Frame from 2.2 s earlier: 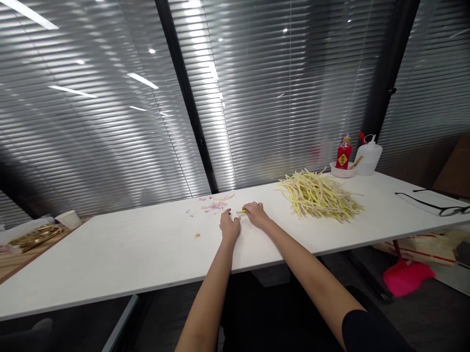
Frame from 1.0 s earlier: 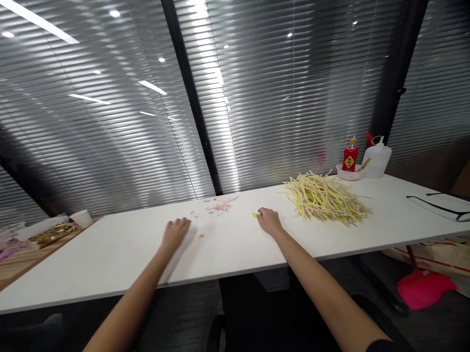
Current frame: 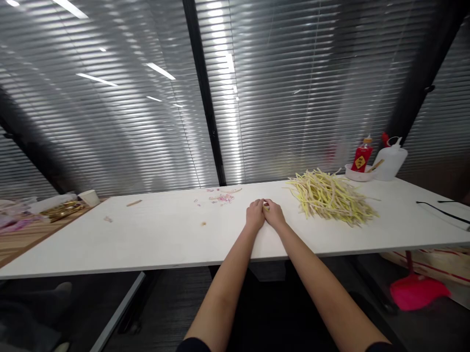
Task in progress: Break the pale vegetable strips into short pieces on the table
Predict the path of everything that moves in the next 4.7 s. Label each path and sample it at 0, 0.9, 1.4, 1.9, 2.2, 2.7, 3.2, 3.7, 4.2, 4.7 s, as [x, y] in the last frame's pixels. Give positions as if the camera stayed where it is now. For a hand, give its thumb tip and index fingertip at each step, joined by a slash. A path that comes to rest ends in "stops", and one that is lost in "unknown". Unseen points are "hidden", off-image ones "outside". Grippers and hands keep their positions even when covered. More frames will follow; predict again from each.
bunch of short yellow-green vegetable pieces: [264, 205] [242, 204] hidden hidden hidden hidden [237, 212] stops
bunch of long pale vegetable strips: hidden [333, 186] [332, 170] [338, 154] [342, 144] [354, 130] [305, 157] [265, 181] [270, 179] [254, 204]
left hand: [263, 208]/[265, 199] [241, 206]/[239, 199] [246, 208]/[243, 202] [246, 209]/[244, 205] [246, 209]/[244, 206] [246, 209]/[244, 205] [257, 201]/[255, 195] [253, 197]/[257, 201] [255, 199]/[258, 199] [259, 199]/[261, 202]
right hand: [264, 207]/[264, 202] [321, 189]/[337, 179] [335, 171]/[337, 169] [347, 159]/[351, 157] [351, 151]/[353, 148] [363, 138]/[366, 133] unknown

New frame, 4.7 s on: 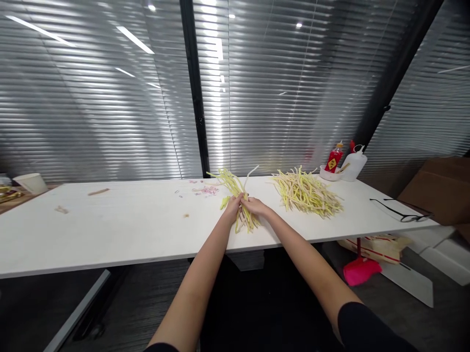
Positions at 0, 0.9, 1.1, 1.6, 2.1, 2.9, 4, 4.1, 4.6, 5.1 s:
bunch of long pale vegetable strips: [239, 197] [235, 200] [238, 198] [234, 201] [241, 195] [253, 164] [241, 189] [242, 189] [249, 189] [249, 189]
left hand: [244, 192]/[246, 195] [237, 189]/[239, 195] [238, 190]/[242, 194] [238, 192]/[237, 194] [241, 193]/[242, 190] [241, 199]/[241, 191] [240, 200]/[242, 188] [245, 202]/[247, 194] [241, 201]/[237, 192] [241, 201]/[236, 193]
right hand: [240, 198]/[243, 204] [270, 180]/[270, 184] [239, 195]/[244, 198] [260, 187]/[259, 190] [247, 187]/[248, 190] [249, 169]/[249, 165] [253, 187]/[253, 171] [258, 189]/[259, 176] [288, 196]/[285, 192] [302, 194]/[301, 193]

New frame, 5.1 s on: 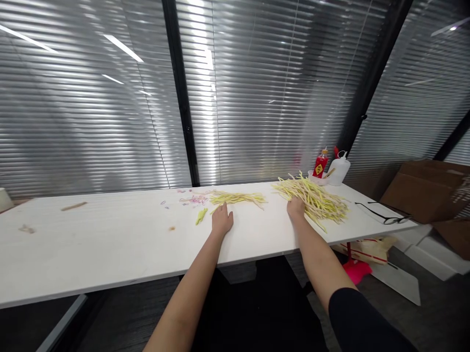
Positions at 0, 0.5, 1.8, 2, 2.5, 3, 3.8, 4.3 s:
short pale vegetable strip: hidden [282, 199] [232, 213] [230, 213] [198, 212] stops
left hand: [231, 212]/[226, 203] [230, 213]/[225, 204] [233, 208]/[234, 207] [228, 204]/[229, 205] [211, 208]/[203, 202] [221, 210]/[225, 207] [213, 199]/[218, 197] [208, 200]/[210, 199]
right hand: [292, 202]/[292, 200] [284, 199]/[282, 195] unknown

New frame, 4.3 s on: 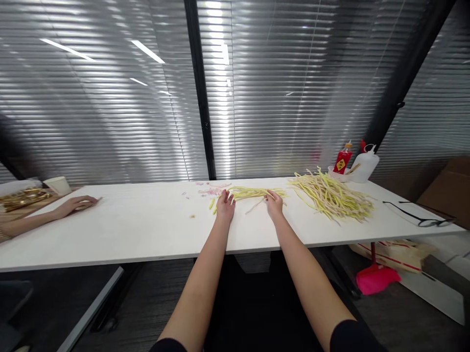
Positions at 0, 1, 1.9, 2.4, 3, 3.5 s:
long pale vegetable strip: [258, 202] [259, 202] [253, 184] [251, 187] [248, 185] [247, 187]
left hand: [224, 191]/[226, 190] [245, 198]/[244, 195] [249, 200]/[247, 196] [250, 200]/[249, 198] stops
right hand: [267, 195]/[266, 190] [275, 191]/[273, 189] [254, 204]/[253, 201] [255, 203]/[254, 202] [253, 204]/[251, 202] [250, 206]/[248, 205]

